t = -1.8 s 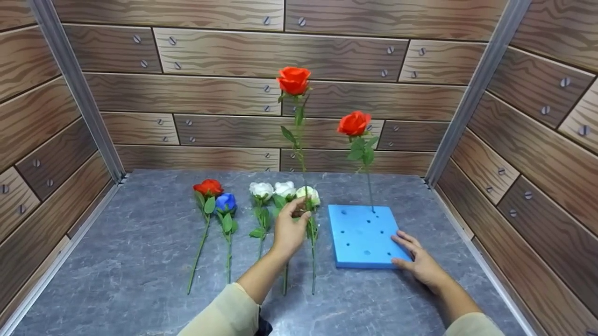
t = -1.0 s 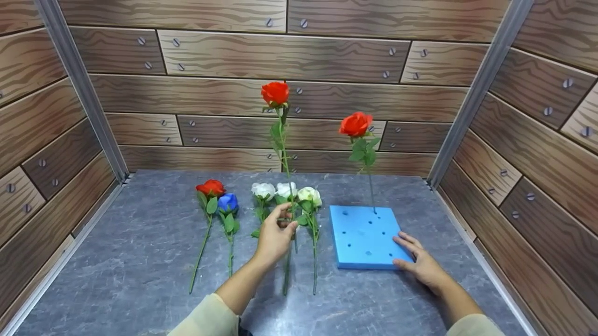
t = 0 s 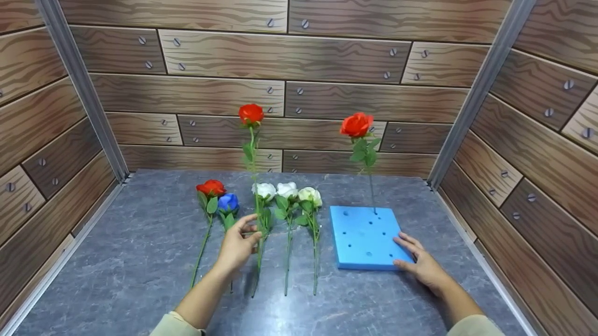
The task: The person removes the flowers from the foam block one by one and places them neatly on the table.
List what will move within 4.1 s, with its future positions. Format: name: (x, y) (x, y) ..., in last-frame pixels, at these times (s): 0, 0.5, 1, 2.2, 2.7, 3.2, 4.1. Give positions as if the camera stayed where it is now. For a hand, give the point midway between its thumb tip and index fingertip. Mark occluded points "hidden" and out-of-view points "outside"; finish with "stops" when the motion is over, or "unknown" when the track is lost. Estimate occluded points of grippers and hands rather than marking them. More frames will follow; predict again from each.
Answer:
red rose with green stem: (254, 173) (235, 173) (219, 183) (179, 211) (174, 217) stops
left hand: (271, 227) (248, 226) (231, 235) (186, 252) (178, 257) (171, 259) (169, 262)

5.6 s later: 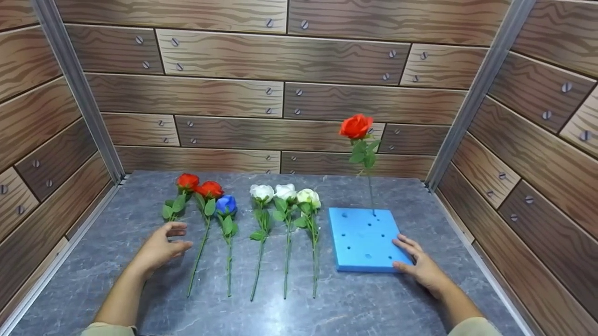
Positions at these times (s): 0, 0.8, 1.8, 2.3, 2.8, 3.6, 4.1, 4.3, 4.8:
left hand: (203, 237) (236, 224) (300, 216) (330, 222) (358, 227) (370, 212) (374, 204) (374, 204) (375, 209)

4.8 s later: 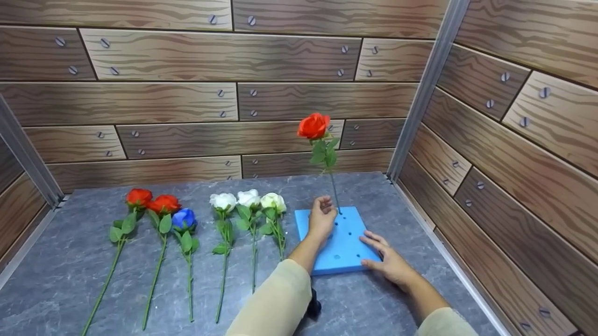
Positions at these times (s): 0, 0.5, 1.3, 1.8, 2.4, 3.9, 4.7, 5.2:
red rose with green stem: (326, 158) (326, 158) (338, 175) (336, 182) (332, 180) (308, 163) (302, 170) (293, 173)
left hand: (341, 207) (343, 206) (349, 206) (349, 205) (347, 204) (342, 202) (327, 207) (316, 212)

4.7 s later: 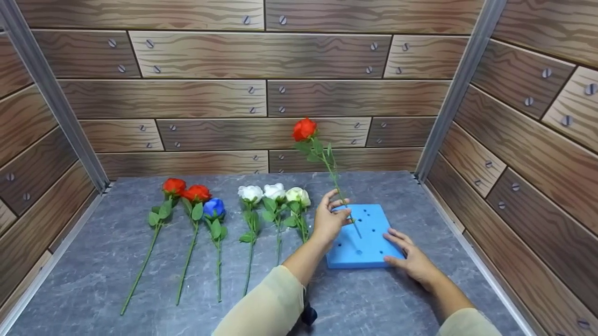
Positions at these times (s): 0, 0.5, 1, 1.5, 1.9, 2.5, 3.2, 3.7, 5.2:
red rose with green stem: (327, 165) (318, 168) (304, 169) (282, 171) (274, 170) (256, 177) (230, 187) (208, 193) hidden
left hand: (351, 203) (340, 208) (324, 212) (300, 213) (289, 218) (267, 222) (242, 229) (217, 236) unknown

